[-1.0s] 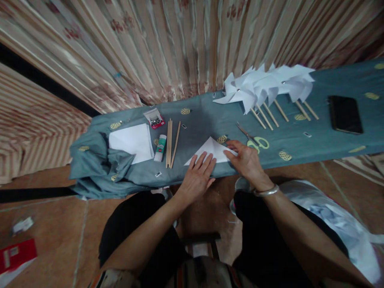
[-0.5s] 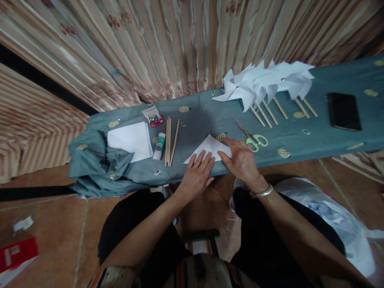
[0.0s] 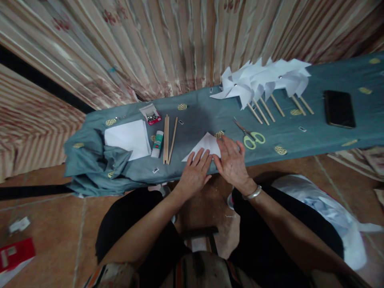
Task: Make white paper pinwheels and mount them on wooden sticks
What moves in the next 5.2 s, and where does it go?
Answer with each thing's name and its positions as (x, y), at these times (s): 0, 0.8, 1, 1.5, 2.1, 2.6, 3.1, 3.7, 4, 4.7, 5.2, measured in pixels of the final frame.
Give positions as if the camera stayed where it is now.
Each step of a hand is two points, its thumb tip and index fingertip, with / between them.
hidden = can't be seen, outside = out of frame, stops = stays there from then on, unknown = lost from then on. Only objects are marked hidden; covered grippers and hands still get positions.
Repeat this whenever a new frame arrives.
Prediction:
creased white paper square: (207, 146) (210, 149) (209, 149) (212, 149) (209, 148) (220, 128) (199, 137) (203, 145) (203, 140) (195, 125) (171, 111)
green-handled scissors: (248, 134) (248, 134) (248, 134) (248, 134) (248, 134) (248, 134) (248, 134) (248, 134) (248, 134) (232, 136) (217, 137)
left hand: (211, 175)/(212, 156) (194, 179)/(198, 160) (187, 183)/(191, 165) (187, 182)/(191, 165) (186, 182)/(192, 164) (192, 178)/(190, 156) (174, 140)/(188, 142) (191, 141)/(191, 139) (185, 139)/(186, 137) (172, 131)/(176, 126) (154, 122)/(152, 117)
right hand: (215, 155)/(216, 139) (235, 153)/(238, 138) (236, 153)/(239, 139) (249, 150)/(247, 137) (221, 145)/(219, 143) (232, 133)/(233, 133) (215, 154)/(211, 153) (215, 161)/(211, 156) (244, 137)/(239, 133) unknown

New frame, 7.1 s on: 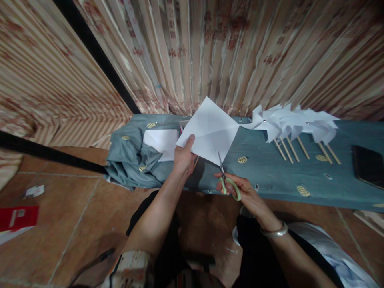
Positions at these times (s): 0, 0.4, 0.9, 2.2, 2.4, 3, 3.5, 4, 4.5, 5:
creased white paper square: (209, 132) (209, 132) (210, 134) (216, 140) (218, 141) (219, 142) (220, 143) (219, 143) (217, 142) (206, 136)
green-handled scissors: (224, 177) (224, 177) (224, 177) (227, 175) (228, 175) (228, 175) (229, 175) (227, 175) (225, 177) (251, 175)
left hand: (196, 134)/(193, 132) (194, 134)/(193, 132) (196, 135)/(195, 134) (202, 140)/(201, 140) (204, 142)/(203, 140) (204, 143)/(203, 142) (207, 144)/(205, 143) (205, 143)/(203, 143) (203, 142)/(201, 141) (193, 138)/(191, 136)
right hand: (223, 185)/(214, 178) (221, 185)/(213, 177) (221, 184)/(213, 177) (222, 183)/(221, 179) (222, 182)/(221, 181) (222, 182)/(220, 177) (223, 181)/(219, 178) (221, 182)/(220, 179) (219, 185)/(220, 183) (245, 182)/(237, 177)

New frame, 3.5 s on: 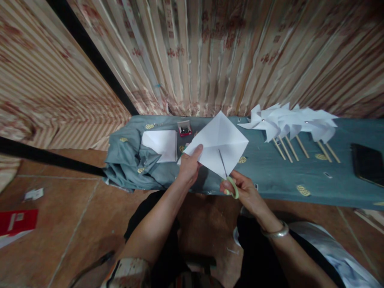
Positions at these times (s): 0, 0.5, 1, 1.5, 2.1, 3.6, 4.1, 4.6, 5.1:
creased white paper square: (218, 144) (217, 144) (216, 142) (205, 137) (230, 173) (207, 129) (209, 131) stops
green-handled scissors: (227, 176) (226, 176) (224, 178) (248, 175) (261, 165) hidden (222, 176) stops
left hand: (205, 144)/(203, 144) (204, 144)/(202, 143) (201, 143)/(200, 141) (191, 139)/(190, 137) (221, 161)/(217, 161) (207, 143)/(204, 140) (207, 145)/(205, 141) stops
right hand: (221, 182)/(219, 179) (220, 183)/(219, 180) (218, 186)/(220, 184) (244, 183)/(237, 177) (250, 176)/(250, 166) unknown

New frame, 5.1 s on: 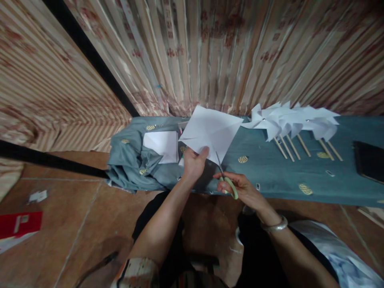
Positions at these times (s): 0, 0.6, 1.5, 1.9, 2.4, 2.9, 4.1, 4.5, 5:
creased white paper square: (211, 134) (209, 134) (211, 137) (215, 139) (217, 141) (217, 141) (218, 143) (217, 143) (209, 138)
green-handled scissors: (223, 176) (222, 176) (224, 175) (225, 174) (226, 173) (226, 173) (227, 173) (226, 173) (232, 178)
left hand: (209, 148)/(207, 144) (207, 147)/(205, 143) (209, 150)/(207, 146) (212, 153)/(210, 150) (213, 155)/(211, 152) (213, 156)/(211, 153) (214, 158)/(211, 156) (214, 158)/(212, 155) (207, 151)/(205, 147)
right hand: (219, 184)/(214, 181) (216, 184)/(213, 181) (217, 183)/(214, 179) (217, 182)/(215, 178) (217, 183)/(215, 178) (216, 183)/(217, 178) (216, 184)/(225, 182) (216, 184)/(222, 181) (228, 188)/(226, 186)

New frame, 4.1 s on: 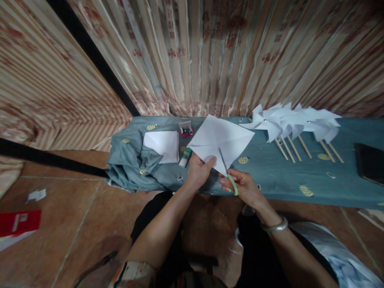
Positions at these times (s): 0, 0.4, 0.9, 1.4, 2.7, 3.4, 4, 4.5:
creased white paper square: (219, 143) (218, 143) (211, 138) (221, 146) (248, 144) (217, 136) (212, 134) (215, 136)
green-handled scissors: (228, 174) (227, 174) (233, 178) (271, 158) (286, 153) (251, 167) (231, 181) (233, 181)
left hand: (215, 158)/(212, 156) (215, 158)/(213, 156) (208, 151)/(206, 147) (213, 158)/(211, 153) (234, 157)/(231, 155) (205, 139)/(203, 134) (200, 138)/(198, 133) (201, 140)/(199, 133)
right hand: (217, 185)/(226, 183) (217, 184)/(223, 181) (228, 188)/(227, 186) (264, 160)/(256, 160) (265, 153)/(268, 151) (241, 169)/(236, 166) (227, 189)/(218, 184) (227, 188)/(220, 184)

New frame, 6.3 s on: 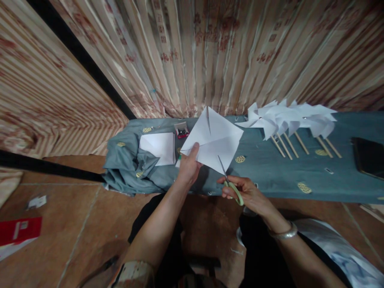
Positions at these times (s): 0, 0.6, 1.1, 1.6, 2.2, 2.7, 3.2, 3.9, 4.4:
creased white paper square: (212, 140) (211, 140) (216, 143) (214, 143) (218, 145) (218, 146) (217, 146) (217, 146) (211, 142)
left hand: (200, 142)/(200, 140) (206, 146)/(199, 137) (214, 154)/(207, 141) (214, 155)/(207, 142) (217, 157)/(209, 143) (217, 157)/(210, 145) (216, 157)/(210, 146) (216, 157)/(209, 144) (210, 153)/(201, 139)
right hand: (221, 189)/(218, 185) (220, 189)/(218, 185) (221, 188)/(220, 184) (220, 189)/(219, 183) (221, 187)/(220, 185) (222, 185)/(220, 187) (222, 185)/(222, 187) (221, 184)/(222, 187) (229, 190)/(227, 189)

